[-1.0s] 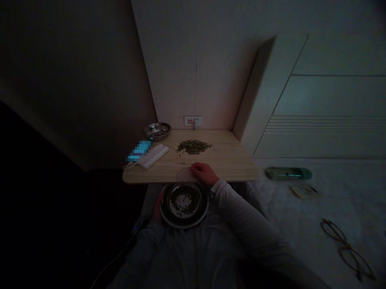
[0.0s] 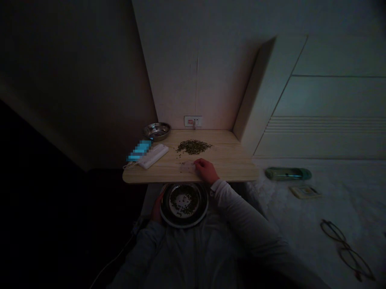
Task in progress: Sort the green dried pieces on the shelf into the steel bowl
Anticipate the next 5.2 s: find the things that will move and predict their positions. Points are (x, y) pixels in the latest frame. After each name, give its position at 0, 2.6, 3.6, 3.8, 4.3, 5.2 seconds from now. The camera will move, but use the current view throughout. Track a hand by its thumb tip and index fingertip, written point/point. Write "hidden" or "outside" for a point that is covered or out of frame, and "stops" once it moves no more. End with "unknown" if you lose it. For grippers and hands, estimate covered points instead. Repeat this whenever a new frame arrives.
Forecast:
clear plastic scoop: (188, 167) (182, 171) (194, 162) (194, 164) (193, 167) (193, 170)
right hand: (197, 164)/(194, 165) (192, 170)/(188, 169) (204, 162)/(201, 161) (203, 163)/(199, 162) (202, 164)/(199, 165) (201, 167)/(198, 168)

